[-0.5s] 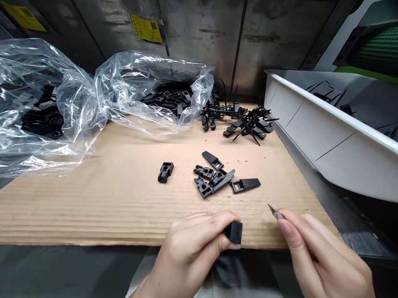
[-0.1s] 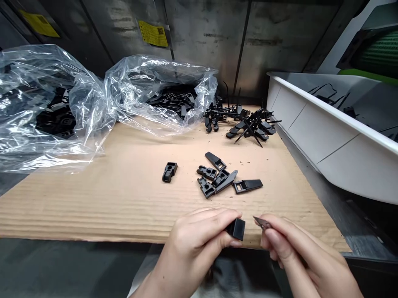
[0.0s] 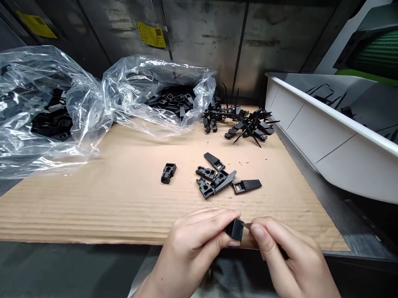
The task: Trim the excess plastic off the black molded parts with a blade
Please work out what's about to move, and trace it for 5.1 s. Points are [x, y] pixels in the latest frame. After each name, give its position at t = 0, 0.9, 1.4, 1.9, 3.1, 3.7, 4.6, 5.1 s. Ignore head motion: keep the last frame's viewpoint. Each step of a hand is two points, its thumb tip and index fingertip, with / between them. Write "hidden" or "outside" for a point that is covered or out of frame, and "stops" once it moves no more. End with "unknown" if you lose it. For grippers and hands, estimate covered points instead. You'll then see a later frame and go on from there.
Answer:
black molded plastic part with hooked end: [235, 229] [230, 228] [232, 224] [229, 228] [232, 233] [238, 242] [235, 242] [236, 252]
white-handled trimming knife: [250, 227] [277, 210] [257, 230] [248, 233] hidden [254, 237] [253, 242] [253, 245]
left hand: [230, 233]/[240, 220] [231, 243]/[240, 217] [229, 227]/[243, 222] [226, 229]/[240, 224] [221, 235]/[239, 225] [224, 243]/[244, 238] [222, 240]/[238, 235] [226, 246]/[245, 249]
right hand: [258, 231]/[251, 244] [275, 225]/[263, 210] [263, 242]/[256, 235] [251, 249]/[240, 236] unknown

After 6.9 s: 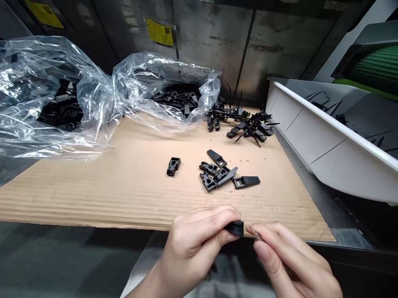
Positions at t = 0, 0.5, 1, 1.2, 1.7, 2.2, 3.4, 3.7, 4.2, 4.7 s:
black molded plastic part with hooked end: [234, 228] [235, 228] [235, 227] [237, 227] [229, 218] [231, 222] [227, 228] [231, 231] [228, 222] [231, 210]
white-handled trimming knife: [256, 235] [252, 219] [248, 226] [259, 230] [251, 227] [246, 229] [252, 231] [257, 227] [268, 220] [261, 223]
left hand: [235, 232]/[250, 224] [234, 232]/[247, 222] [231, 231]/[244, 221] [230, 226]/[243, 217] [226, 226]/[234, 202] [221, 221]/[235, 220] [217, 226]/[236, 227] [231, 188]/[235, 183] [235, 230]/[247, 209] [228, 217]/[237, 206]
right hand: [255, 247]/[247, 234] [254, 237]/[245, 227] [249, 239]/[241, 226] [260, 242]/[249, 225] [265, 234]/[252, 232] [258, 236]/[246, 230] [244, 225]/[231, 229] unknown

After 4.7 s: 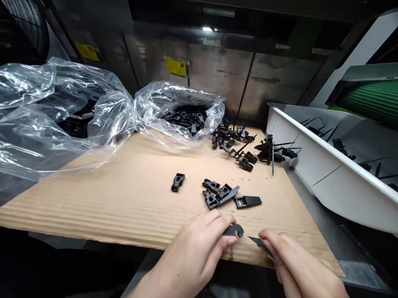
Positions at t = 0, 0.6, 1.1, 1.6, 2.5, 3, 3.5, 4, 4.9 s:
black molded plastic part with hooked end: [233, 231] [236, 235] [237, 236] [230, 231] [233, 235] [232, 234] [232, 234] [231, 227] [223, 231]
white-handled trimming knife: [264, 247] [250, 239] [247, 249] [252, 243] [273, 255] [277, 243] [245, 246] [244, 238] [275, 284]
left hand: [230, 238]/[240, 226] [231, 238]/[239, 235] [231, 239]/[239, 236] [226, 236]/[239, 229] [230, 236]/[240, 231] [227, 240]/[240, 225] [226, 240]/[239, 233] [224, 234]/[237, 229] [219, 239]/[236, 223]
right hand: [273, 256]/[259, 236] [269, 248]/[250, 234] [263, 252]/[247, 246] [258, 242]/[243, 236] [249, 249]/[243, 234] [272, 246]/[262, 258] [249, 257]/[238, 247] [242, 245]/[237, 237] [240, 254]/[239, 239]

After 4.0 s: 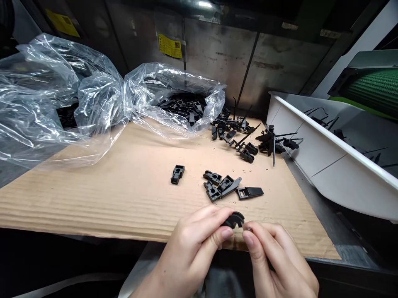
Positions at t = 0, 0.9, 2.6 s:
black molded plastic part with hooked end: [234, 219] [227, 223] [229, 229]
white-handled trimming knife: [248, 229] [284, 275] [256, 238]
left hand: [228, 226]/[241, 221] [223, 231]/[241, 215] [221, 230]/[239, 229]
right hand: [246, 237]/[242, 229] [245, 246]/[245, 231] [259, 243]/[247, 234]

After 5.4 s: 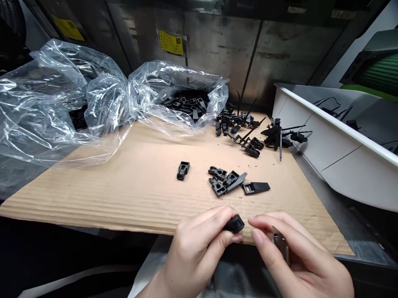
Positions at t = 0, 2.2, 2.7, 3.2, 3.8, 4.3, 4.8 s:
black molded plastic part with hooked end: [234, 223] [167, 157] [134, 103] [82, 83] [85, 83] [83, 79] [76, 77]
white-handled trimming knife: hidden hidden hidden [166, 102] [110, 82] [107, 77] [109, 75]
left hand: [233, 226]/[243, 220] [162, 155]/[176, 152] [131, 103]/[132, 94] [89, 84]/[95, 81] [82, 85]/[82, 79] [81, 83]/[81, 77] [73, 80]/[72, 72]

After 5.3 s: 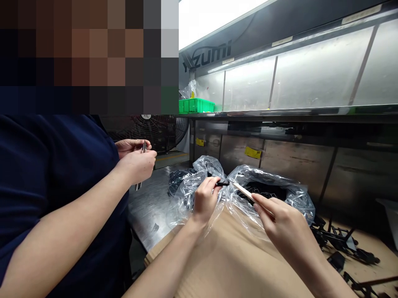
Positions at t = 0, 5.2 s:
black molded plastic part with hooked end: [222, 183] outside

